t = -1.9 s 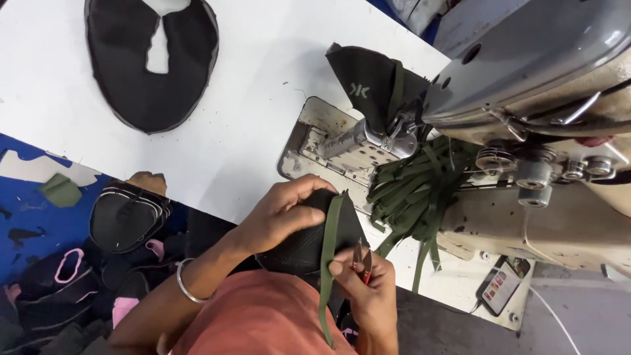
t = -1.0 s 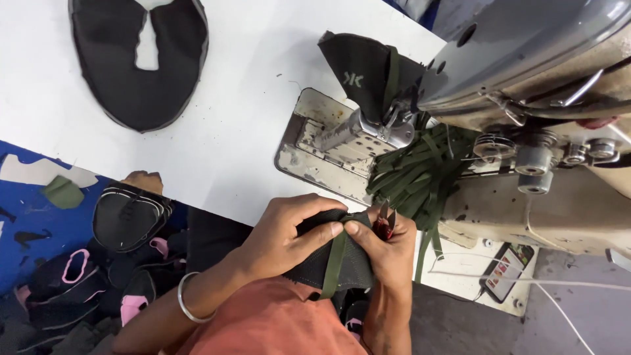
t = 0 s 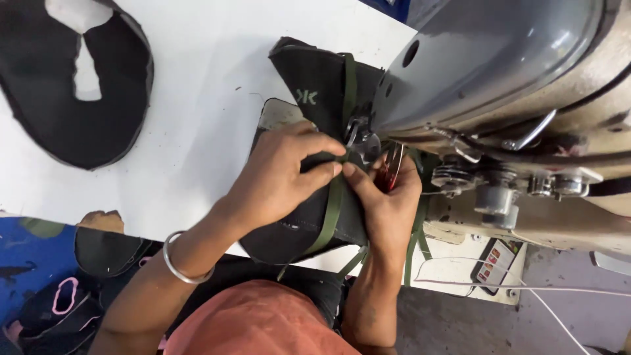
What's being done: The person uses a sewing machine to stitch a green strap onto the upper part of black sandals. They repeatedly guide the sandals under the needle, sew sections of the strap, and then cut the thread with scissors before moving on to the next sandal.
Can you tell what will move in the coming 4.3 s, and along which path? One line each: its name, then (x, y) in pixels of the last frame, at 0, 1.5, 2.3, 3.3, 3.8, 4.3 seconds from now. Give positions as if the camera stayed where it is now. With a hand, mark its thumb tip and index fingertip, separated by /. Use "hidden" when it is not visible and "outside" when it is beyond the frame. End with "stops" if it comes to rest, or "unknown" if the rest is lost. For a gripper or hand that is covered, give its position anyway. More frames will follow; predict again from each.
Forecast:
red-handled thread snips: (392, 168) (367, 217) (375, 207) (376, 187) (383, 195) (425, 155)
black sandal upper: (306, 219) (322, 210) (323, 190) (325, 204) (317, 197) (371, 199)
green webbing strap: (332, 209) (348, 157) (348, 162) (344, 159) (343, 188) (375, 164)
left hand: (338, 171)/(340, 152) (325, 200)/(353, 187) (348, 199)/(352, 182) (332, 201)/(342, 181) (331, 208)/(340, 189) (354, 145)/(361, 113)
right hand: (348, 168)/(370, 168) (362, 200)/(369, 167) (381, 211)/(369, 157) (384, 194)/(372, 138) (357, 180)/(391, 150) (389, 150)/(405, 130)

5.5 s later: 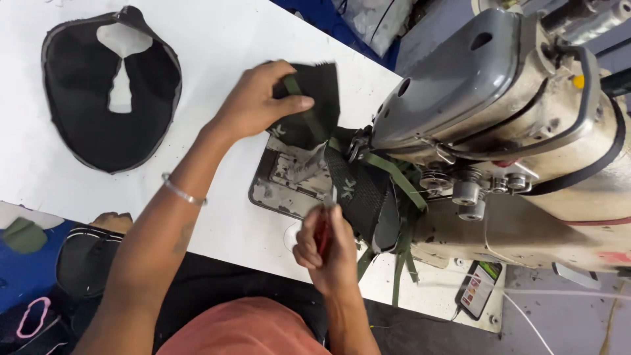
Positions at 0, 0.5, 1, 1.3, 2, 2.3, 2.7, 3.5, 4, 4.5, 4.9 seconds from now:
red-handled thread snips: (324, 225) (321, 166) (391, 226) (398, 188) (518, 288) (529, 309) (484, 305) (384, 297) (369, 278) (357, 261) (357, 261)
black sandal upper with green strap: (306, 104) (262, 62) (290, 41) hidden hidden hidden hidden hidden hidden hidden hidden
black sandal upper: (365, 197) (365, 197) (367, 189) (357, 121) (340, 112) (339, 125) stops
black sandal upper: (112, 93) (112, 93) (112, 93) (112, 93) (112, 93) (133, 97) (199, 188) (277, 261) (292, 285) (308, 288) (305, 289)
green webbing strap: (389, 170) (389, 170) (389, 170) (380, 154) (360, 117) (360, 126) stops
green webbing strap: hidden hidden hidden hidden hidden hidden hidden (344, 320) (306, 297) stops
left hand: (311, 105)/(298, 85) (311, 121)/(298, 111) (352, 137)/(359, 117) (349, 171)/(352, 149) (340, 153)/(343, 131) (215, 116)/(195, 87) (242, 218)/(224, 191) (299, 220)/(297, 214) (317, 263)/(322, 239) (324, 262)/(324, 243) (323, 258)/(320, 239)
right hand: (344, 208)/(312, 226) (338, 144)/(318, 162) (381, 217)/(413, 202) (380, 171)/(397, 163) (526, 257)/(563, 270) (526, 281)/(538, 273) (408, 187)/(415, 189) (358, 281)/(356, 279) (335, 266)/(340, 266) (329, 260)/(338, 267) (331, 256)/(334, 264)

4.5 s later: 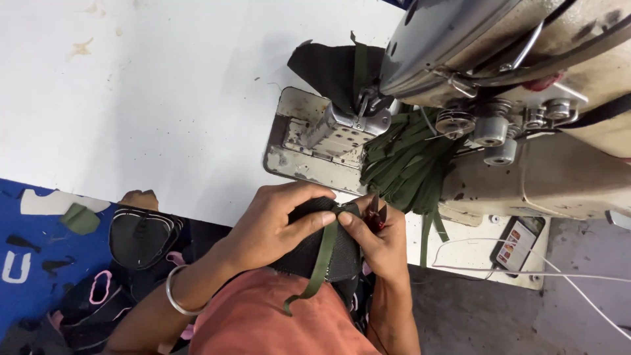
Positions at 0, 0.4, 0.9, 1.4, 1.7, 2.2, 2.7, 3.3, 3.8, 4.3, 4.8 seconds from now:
red-handled thread snips: (375, 215) (375, 216) (377, 194) (399, 130) (408, 132) (563, 264) (379, 185) (373, 175) (373, 168) (390, 188) (380, 172)
black sandal upper: (320, 247) (317, 247) (318, 221) (318, 165) (322, 164) (322, 173) (335, 162) (328, 157) (327, 154) (324, 157) (323, 158)
green webbing strap: (322, 258) (321, 259) (324, 237) (346, 177) (340, 179) (342, 173) (340, 157) (346, 149) (351, 128) stops
left hand: (332, 218)/(331, 197) (332, 213)/(328, 194) (331, 185)/(334, 172) (351, 125)/(350, 112) (351, 123)/(346, 112) (347, 136)/(344, 116) (359, 169)/(363, 154) (353, 146)/(361, 133) (343, 176)/(351, 160) (342, 171)/(348, 155) (329, 199)/(330, 186)
right hand: (344, 216)/(355, 223) (346, 212)/(350, 220) (347, 187)/(351, 196) (359, 125)/(382, 130) (377, 121)/(411, 118) (508, 212)/(575, 212) (374, 179)/(374, 134) (382, 184)/(371, 124) (383, 175)/(374, 116) (371, 189)/(392, 161) (347, 147)/(384, 124)

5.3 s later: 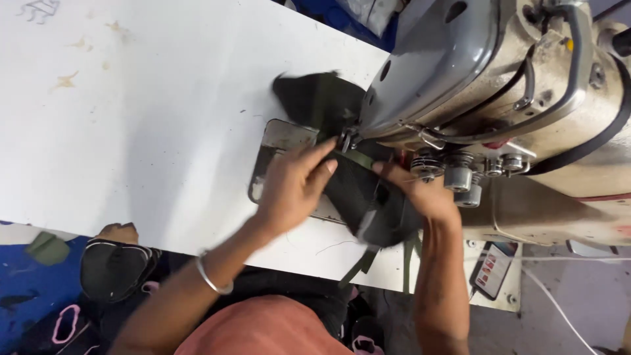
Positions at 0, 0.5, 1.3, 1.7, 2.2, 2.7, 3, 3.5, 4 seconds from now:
red-handled thread snips: (402, 161) (375, 175) (323, 204) (314, 180) (308, 164) (414, 192) (422, 167) (412, 171) (527, 267)
black sandal upper: (317, 99) (317, 99) (195, 94) (220, 86) (214, 84) (234, 38) stops
black sandal upper: (370, 192) (366, 189) (370, 176) (370, 176) (370, 176) (379, 161) (351, 97) (334, 102) (317, 105)
green webbing strap: (323, 99) (323, 99) (289, 135) (286, 133) (284, 134) (286, 59) (287, 26) stops
green webbing strap: (363, 160) (365, 148) hidden hidden hidden (412, 154) (352, 147) (355, 100) (343, 96)
left hand: (339, 169)/(342, 147) (333, 156)/(332, 137) (274, 118)/(256, 100) (266, 120)/(250, 107) (261, 125)/(244, 113) (345, 103)/(342, 68) (346, 147)/(350, 119) (336, 135)/(342, 111) (317, 156)/(305, 119)
right hand: (381, 168)/(387, 154) (379, 153)/(385, 150) (339, 187)/(307, 209) (333, 160)/(304, 180) (321, 149)/(302, 171) (389, 183)/(424, 170) (392, 145)/(409, 133) (403, 160)/(415, 156) (524, 242)/(559, 238)

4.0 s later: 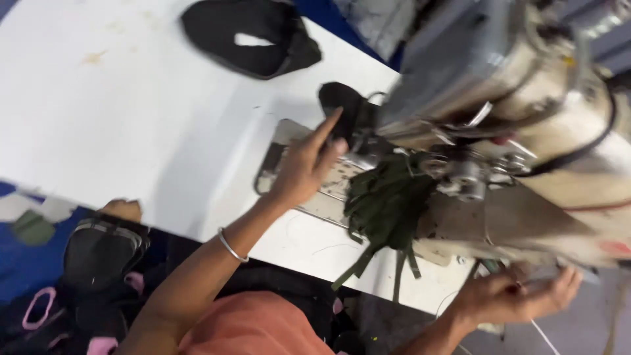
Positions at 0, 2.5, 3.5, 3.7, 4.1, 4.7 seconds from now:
red-handled thread snips: (519, 288) hidden hidden (282, 189) hidden hidden
black sandal upper: (345, 110) (387, 148) stops
green webbing strap: (371, 106) (427, 183) hidden hidden hidden hidden
stack of black sandal uppers: hidden hidden outside (147, 187) (203, 76) hidden

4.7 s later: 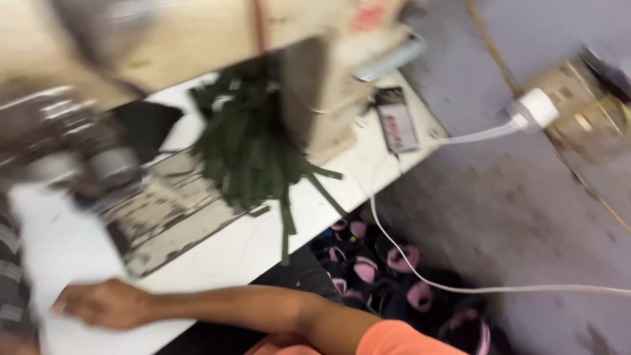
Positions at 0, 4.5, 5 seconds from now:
right hand: (66, 309)/(62, 311) outside outside

